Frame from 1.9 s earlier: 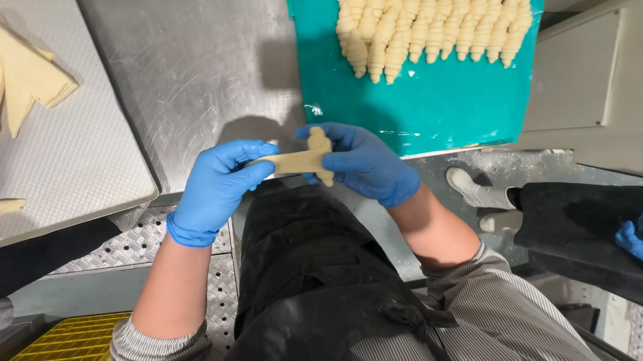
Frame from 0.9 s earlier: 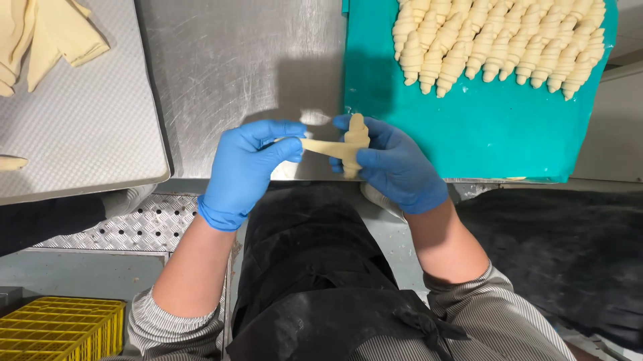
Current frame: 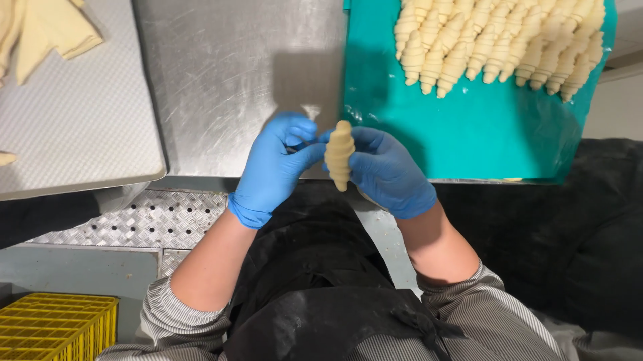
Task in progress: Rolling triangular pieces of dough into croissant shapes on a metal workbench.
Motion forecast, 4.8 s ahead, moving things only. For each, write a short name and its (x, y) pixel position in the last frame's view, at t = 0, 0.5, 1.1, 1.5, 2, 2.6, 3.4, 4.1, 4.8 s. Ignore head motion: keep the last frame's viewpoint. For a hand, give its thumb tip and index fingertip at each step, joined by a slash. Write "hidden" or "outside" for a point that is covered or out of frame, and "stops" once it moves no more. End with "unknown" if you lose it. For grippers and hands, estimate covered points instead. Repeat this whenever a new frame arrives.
croissant dough piece: (340, 155) (478, 20) (446, 63) stops
croissant dough piece: (55, 28) (55, 28) (55, 28) (55, 28) (115, 21) outside outside (201, 52) (278, 70)
croissant dough piece: hidden hidden hidden hidden (113, 67) (262, 110) (290, 121) outside (315, 9)
croissant dough piece: hidden hidden hidden hidden (113, 67) (262, 110) (290, 121) outside (315, 9)
left hand: (321, 148)/(313, 131) (189, 85)/(192, 67) (78, 57)/(20, 30) (143, 55)/(110, 47) (129, 64)/(113, 68) (249, 103)/(244, 69) (257, 106)/(259, 80) (233, 121)/(238, 110) (285, 146)/(270, 123)
right hand: (350, 156)/(335, 136) (475, 32)/(494, 3) (433, 69)/(474, 13) (440, 134)/(462, 108) (416, 169)/(430, 144) (255, 104)/(252, 57) (280, 98)/(278, 83) outside (311, 133)/(312, 123)

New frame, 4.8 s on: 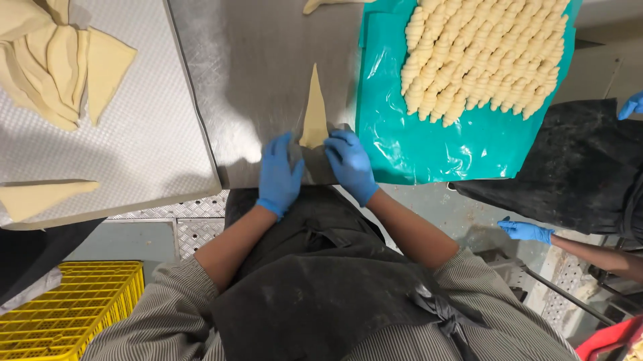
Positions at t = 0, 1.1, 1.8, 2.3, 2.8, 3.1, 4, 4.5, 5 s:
croissant dough piece: (314, 118) (316, 115) (317, 105) (313, 101) (298, 136) (347, 159) (381, 187) (392, 192) (405, 178)
left hand: (299, 156)/(283, 132) (302, 165)/(309, 145) (303, 147)/(307, 118) (276, 155)/(262, 126) (281, 138)/(268, 108) (292, 159)/(296, 146) (339, 175)/(343, 167) (353, 169)/(359, 159) (384, 164)/(390, 158)
right hand: (325, 147)/(327, 138) (321, 167)/(320, 148) (313, 159)/(316, 129) (304, 150)/(305, 119) (306, 135)/(296, 122) (367, 159)/(354, 141) (395, 197)/(376, 168) (415, 205)/(399, 174) (422, 192)/(419, 160)

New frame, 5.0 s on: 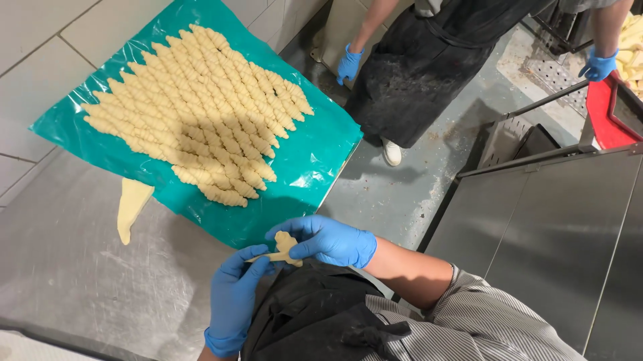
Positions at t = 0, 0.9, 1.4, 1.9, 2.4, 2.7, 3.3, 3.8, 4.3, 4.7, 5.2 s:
croissant dough piece: (286, 250) (272, 244) (262, 208) (250, 156) (258, 169) stops
croissant dough piece: (133, 203) (133, 203) (133, 203) (133, 203) (126, 195) (130, 251) (161, 290) (156, 305) (148, 323) (173, 311) (176, 324)
croissant dough piece: (133, 203) (133, 203) (133, 203) (133, 203) (124, 196) (126, 252) (153, 294) (114, 341) outside outside (128, 353)
left hand: (263, 261)/(266, 249) (254, 257)/(258, 249) (222, 280)/(218, 266) outside/(148, 349) (155, 360)/(155, 340) (144, 336)/(160, 310) (161, 306)/(162, 285) (187, 321)/(174, 294) (183, 337)/(175, 315) (198, 325)/(196, 306) (186, 339)/(187, 333)
right hand: (294, 255)/(273, 236) (281, 250)/(261, 234) (277, 212)/(256, 198) (249, 159)/(242, 142) (138, 186)/(140, 167) (135, 255)/(139, 242) (564, 166)/(549, 168) (198, 313)/(179, 288) (189, 331)/(171, 316) (197, 332)/(185, 310) (183, 295)/(181, 293)

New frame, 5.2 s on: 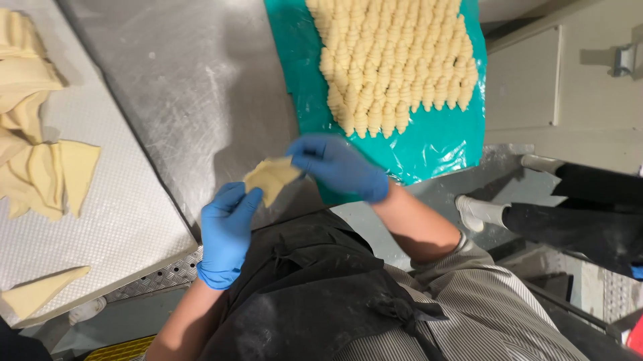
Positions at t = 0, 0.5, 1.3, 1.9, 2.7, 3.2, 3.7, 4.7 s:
croissant dough piece: (267, 179) (220, 174) (274, 176) (265, 151) (270, 161) (269, 156) (266, 153) (289, 184)
croissant dough piece: (281, 170) (268, 48) stops
left hand: (259, 197)/(259, 193) (222, 182)/(224, 179) (272, 199)/(273, 187) (309, 221)/(298, 183) (277, 197)/(273, 193) (282, 207)/(276, 183) (271, 194)/(262, 167) (266, 197)/(269, 186)
right hand: (294, 163)/(290, 160) (279, 101)/(284, 122) (269, 166)/(266, 162) (249, 110)/(254, 110) (297, 191)/(286, 184) (288, 209)/(281, 181) (282, 201)/(275, 175) (302, 177)/(286, 165)

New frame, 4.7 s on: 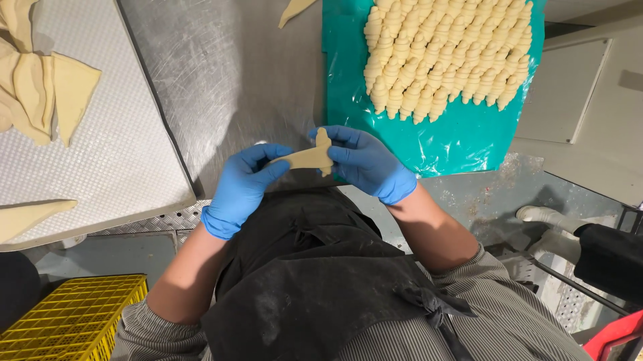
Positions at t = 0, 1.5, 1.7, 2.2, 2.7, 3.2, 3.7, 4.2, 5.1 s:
croissant dough piece: (316, 154) (319, 160) (318, 160) (342, 169) (453, 115) hidden hidden hidden hidden
croissant dough piece: (298, 7) (298, 7) (298, 7) (298, 7) (298, 7) outside (298, 55) (280, 137) (269, 132)
left hand: (286, 163)/(289, 153) (280, 168)/(284, 156) (294, 164)/(300, 152) (310, 166)/(303, 143) (292, 152)/(298, 138) (290, 29)/outside (301, 56)/(301, 48) (250, 127)/(238, 111) (268, 158)/(268, 150)
right hand: (330, 149)/(312, 133) (325, 166)/(306, 142) (327, 167)/(311, 142) (352, 176)/(339, 164) (453, 120)/(463, 112) (505, 147)/(499, 140) (419, 127)/(420, 112) (285, 132)/(278, 121) (292, 160)/(282, 148)

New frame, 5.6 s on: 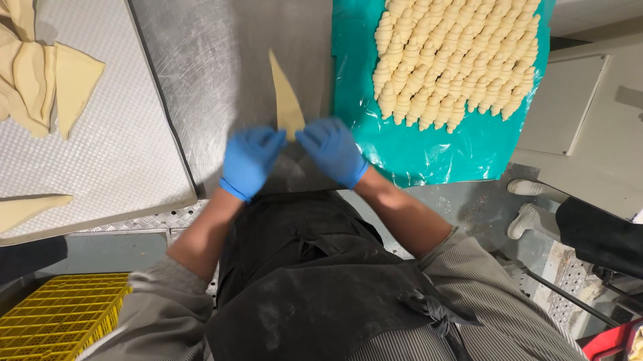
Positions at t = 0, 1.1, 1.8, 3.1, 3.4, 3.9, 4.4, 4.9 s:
croissant dough piece: (287, 105) (287, 120) (288, 115) (307, 150) (301, 151) (318, 150) (341, 152) (354, 149)
left hand: (274, 148)/(283, 133) (292, 168)/(290, 142) (266, 164)/(251, 140) (254, 163)/(257, 149) (245, 166)/(247, 153) (235, 163)/(236, 151) (280, 154)/(284, 143) (317, 154)/(324, 143)
right hand: (312, 146)/(298, 133) (300, 172)/(298, 144) (289, 163)/(284, 136) (313, 165)/(289, 137) (301, 164)/(281, 136) (318, 163)/(294, 127) (345, 164)/(328, 137) (375, 151)/(360, 123)

